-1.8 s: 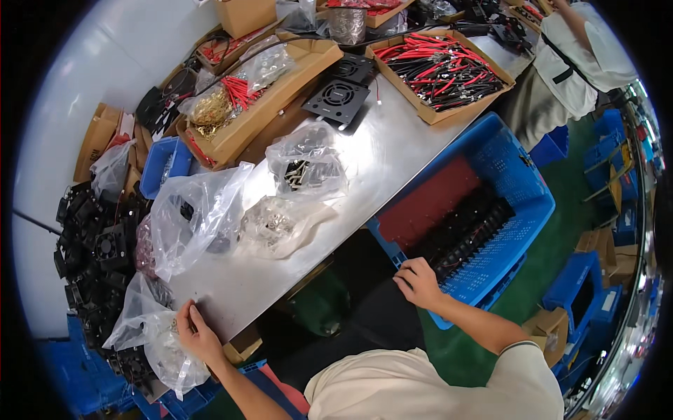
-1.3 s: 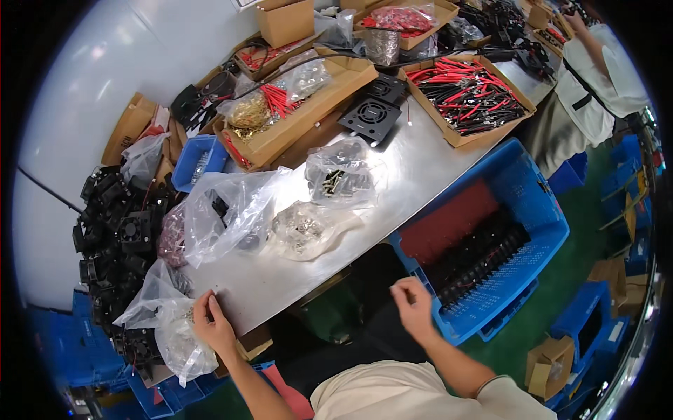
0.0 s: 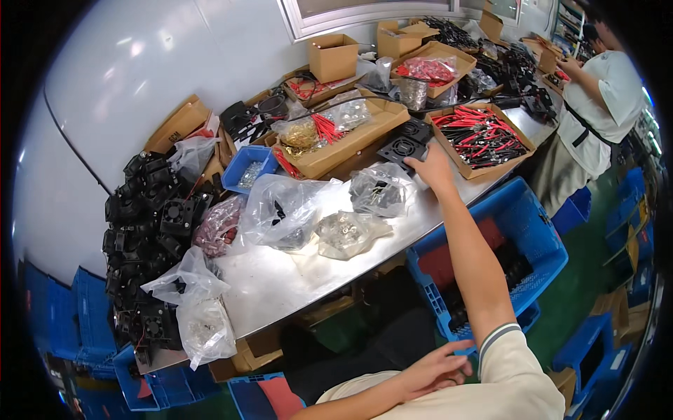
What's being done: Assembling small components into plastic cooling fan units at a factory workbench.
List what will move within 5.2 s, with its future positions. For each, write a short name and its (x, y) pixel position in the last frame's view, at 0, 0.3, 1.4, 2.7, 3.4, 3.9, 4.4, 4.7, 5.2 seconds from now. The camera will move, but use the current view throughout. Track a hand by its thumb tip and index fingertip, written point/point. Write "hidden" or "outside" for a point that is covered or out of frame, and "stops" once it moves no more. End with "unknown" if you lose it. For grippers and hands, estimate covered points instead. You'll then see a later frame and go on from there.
black cooling fan on mounting plate: (403, 150) (412, 157) (380, 220) (279, 286) (275, 282) stops
metal bolt with black head: hidden hidden hidden hidden (420, 186) (364, 207) (280, 134) (295, 234) (326, 315)
left hand: (459, 352)/(470, 347) (388, 331)/(397, 321) (330, 302)/(354, 283) (266, 281)/(256, 269) (434, 319)/(453, 309) (418, 334)/(435, 337) (450, 344)/(477, 354) (376, 326)/(383, 313) (323, 322)/(320, 309)
right hand: (410, 156)/(429, 143) (420, 159)/(431, 151) (405, 236)/(402, 230) (390, 187)/(390, 184) (432, 180)/(430, 173) (385, 185)/(380, 175) (306, 107)/(297, 92) (311, 220)/(305, 215) (334, 316)/(326, 308)

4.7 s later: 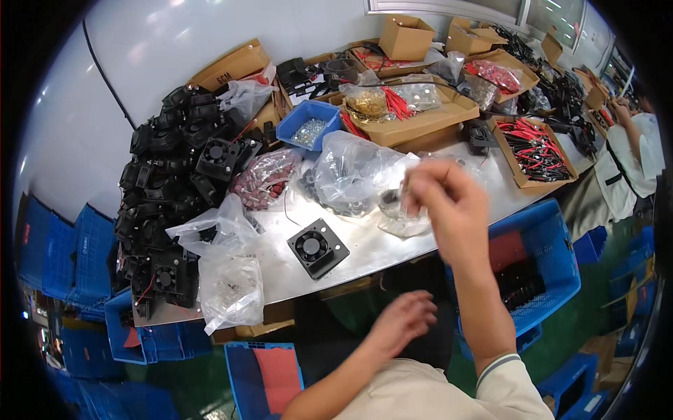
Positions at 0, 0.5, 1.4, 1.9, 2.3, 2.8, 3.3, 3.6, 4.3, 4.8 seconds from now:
metal bolt with black head: (393, 196) (376, 290) (360, 300) (357, 306) (360, 308) (395, 344) (405, 319) (410, 307) (419, 284) (397, 289)
round black knob nut: hidden hidden hidden hidden hidden hidden hidden hidden (385, 148) (400, 108)
left hand: (421, 310)/(427, 298) (369, 298)/(368, 283) (352, 307)/(350, 296) (350, 313)/(348, 303) (352, 315)/(351, 306) (382, 349)/(388, 334) (357, 361)/(364, 345) (369, 378)/(378, 361) (408, 281)/(430, 281) (454, 327)/(473, 330)
right hand: (416, 186)/(410, 179) (386, 292)/(381, 283) (361, 160)/(352, 155) (372, 177)/(356, 161) (391, 176)/(382, 166) (380, 185)/(373, 177) (374, 176)/(366, 169) (373, 184)/(367, 176) (390, 144)/(385, 139) (402, 106)/(398, 105)

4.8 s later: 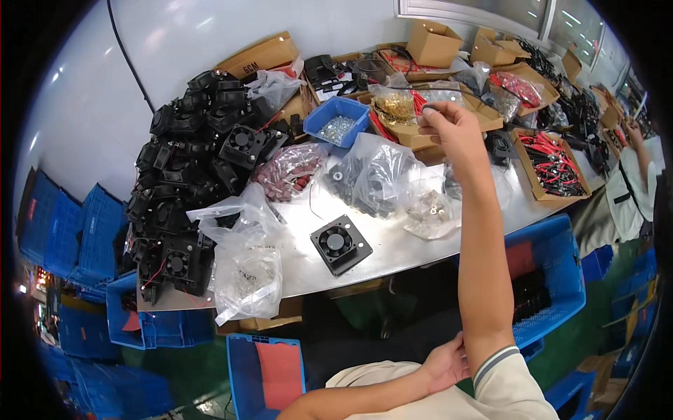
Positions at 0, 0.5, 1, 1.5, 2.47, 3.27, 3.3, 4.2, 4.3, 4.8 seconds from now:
metal bolt with black head: (412, 291) (390, 294) (373, 281) (375, 291) (373, 295) (363, 293) stops
round black knob nut: (427, 112) (435, 208) (391, 261) (392, 286) (391, 293) (396, 287) (395, 288) (376, 294) (377, 294) (387, 289)
left hand: (463, 332)/(481, 336) (380, 299)/(391, 298) (366, 287)/(371, 278) (369, 300)/(366, 283) (366, 303)/(362, 288) (355, 298)/(350, 289) (356, 299)/(351, 289) (360, 302)/(357, 293) stops
right hand: (429, 110)/(425, 109) (436, 210)/(430, 201) (392, 266)/(387, 255) (387, 292)/(377, 280) (384, 301)/(379, 286) (397, 297)/(392, 283) (396, 297)/(393, 282) (381, 303)/(378, 286) (382, 303)/(379, 287) (389, 297)/(387, 278)

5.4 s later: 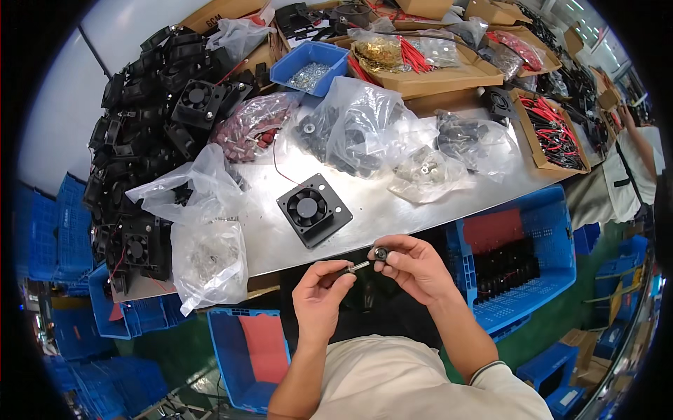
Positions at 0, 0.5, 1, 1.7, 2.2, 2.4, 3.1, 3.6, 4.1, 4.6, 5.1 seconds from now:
black cooling fan on mounting plate: (313, 210) (313, 210) (318, 208) (323, 210) (331, 188) (325, 192) (328, 198) (333, 202) (330, 201) (332, 204) (324, 203)
metal bolt with black head: (356, 267) (365, 264) (383, 227) hidden hidden hidden hidden hidden hidden hidden hidden
round black knob nut: (381, 253) (363, 266) (384, 230) hidden hidden hidden hidden hidden hidden hidden hidden
left hand: (349, 277)/(342, 263) (356, 274)/(356, 261) (319, 224)/(306, 184) (326, 231)/(317, 193) (331, 232)/(326, 196) (330, 228)/(328, 193) (325, 227)/(309, 182) (327, 230)/(306, 182) (333, 226)/(301, 174) (329, 231)/(298, 180) (319, 235)/(298, 176)
right hand: (390, 258)/(378, 241) (371, 279)/(368, 256) (387, 240)/(385, 219) (364, 224)/(358, 203) (197, 196)/(203, 192) (197, 198)/(204, 193) (202, 195)/(203, 195) (215, 207)/(205, 200) (204, 198)/(206, 194) (220, 231)/(214, 221) (311, 254)/(303, 241)

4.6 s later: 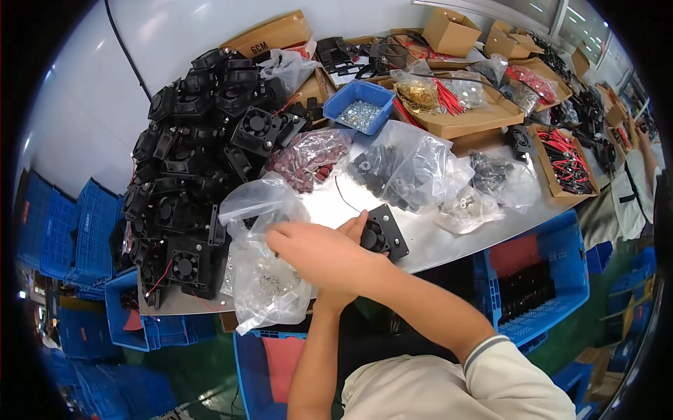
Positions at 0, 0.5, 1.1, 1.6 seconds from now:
small black plastic washer: hidden (365, 273) (412, 239) (400, 240)
left hand: (378, 259)/(354, 213) (369, 263)/(355, 209) (375, 259)/(361, 220) (378, 260)/(369, 222)
right hand: (279, 259)/(272, 249) (370, 280)/(365, 268) (415, 245)/(410, 236) (404, 240)/(401, 235)

